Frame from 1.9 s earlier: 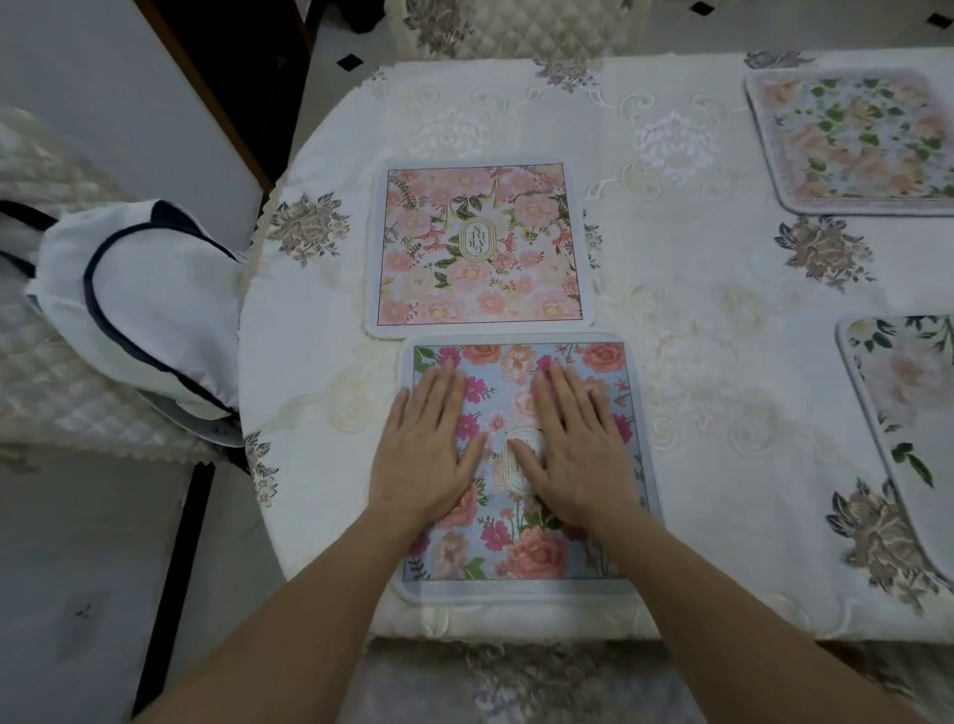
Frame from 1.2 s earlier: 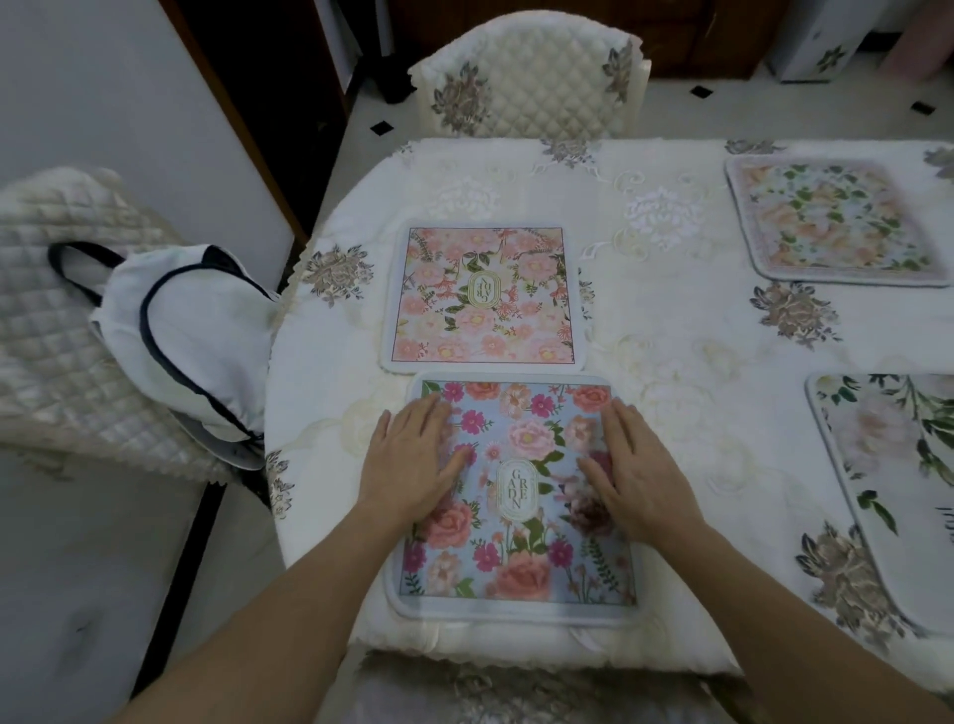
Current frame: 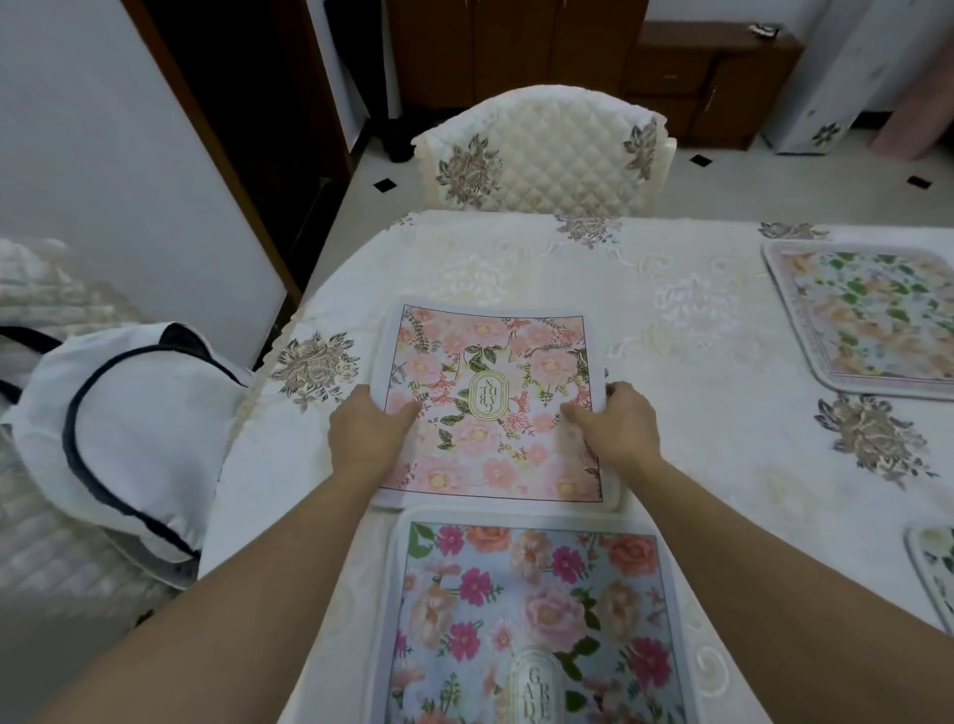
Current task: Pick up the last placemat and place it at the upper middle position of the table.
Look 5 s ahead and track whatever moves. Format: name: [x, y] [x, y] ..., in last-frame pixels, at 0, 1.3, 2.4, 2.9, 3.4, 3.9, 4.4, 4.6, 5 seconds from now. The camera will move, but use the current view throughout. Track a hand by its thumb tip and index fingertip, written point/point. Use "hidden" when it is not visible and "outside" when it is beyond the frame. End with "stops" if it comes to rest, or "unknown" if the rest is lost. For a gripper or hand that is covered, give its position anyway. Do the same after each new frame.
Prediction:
pink floral placemat: [489, 397] outside hidden hidden hidden outside outside outside outside
left hand: [419, 402]/[382, 404] [800, 533]/[788, 511] outside unknown
right hand: [566, 405]/[594, 406] outside unknown

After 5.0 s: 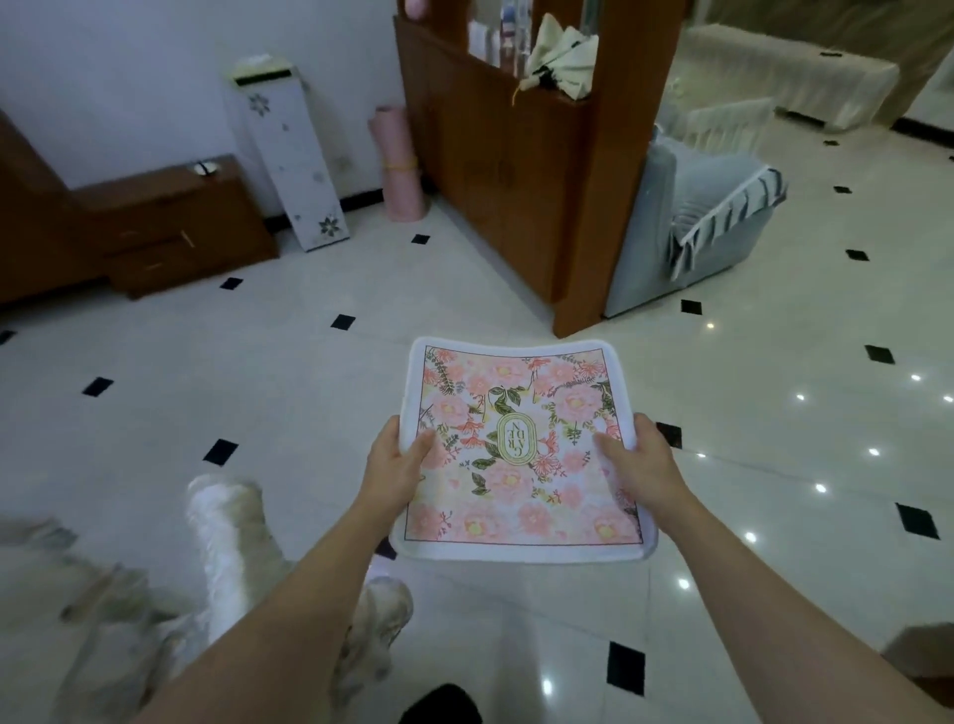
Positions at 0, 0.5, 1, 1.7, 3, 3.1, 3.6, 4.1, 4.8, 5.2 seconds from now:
pink floral placemat: [517, 440] [398, 330] [297, 257] [134, 223] outside outside outside outside outside outside
left hand: [428, 430]/[427, 423] [329, 335]/[327, 334] [237, 268]/[236, 270] [76, 238]/[75, 239] outside outside outside outside outside outside
right hand: [599, 435]/[608, 441] [457, 314]/[463, 312] [345, 238]/[353, 238] [175, 204]/[184, 207] outside outside outside outside outside outside

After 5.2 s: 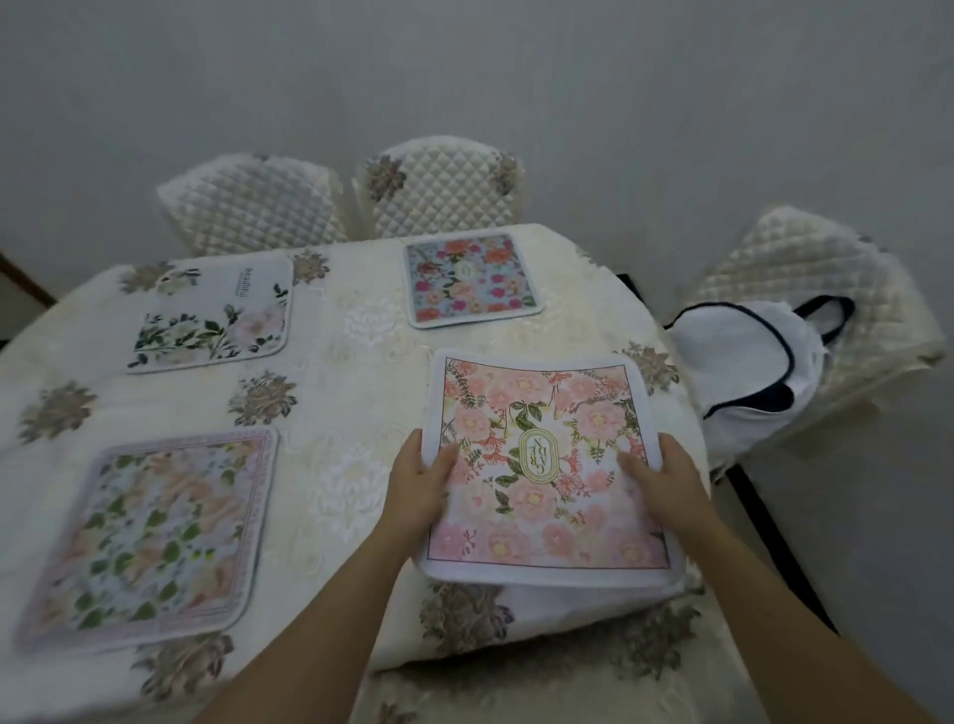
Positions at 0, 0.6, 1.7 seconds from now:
pink floral placemat: [540, 457] [510, 459] [510, 459]
left hand: [450, 443]/[452, 442] [442, 456]/[437, 455] [497, 472]/[469, 437]
right hand: [622, 453]/[628, 454] [572, 443]/[580, 443] [518, 466]/[524, 431]

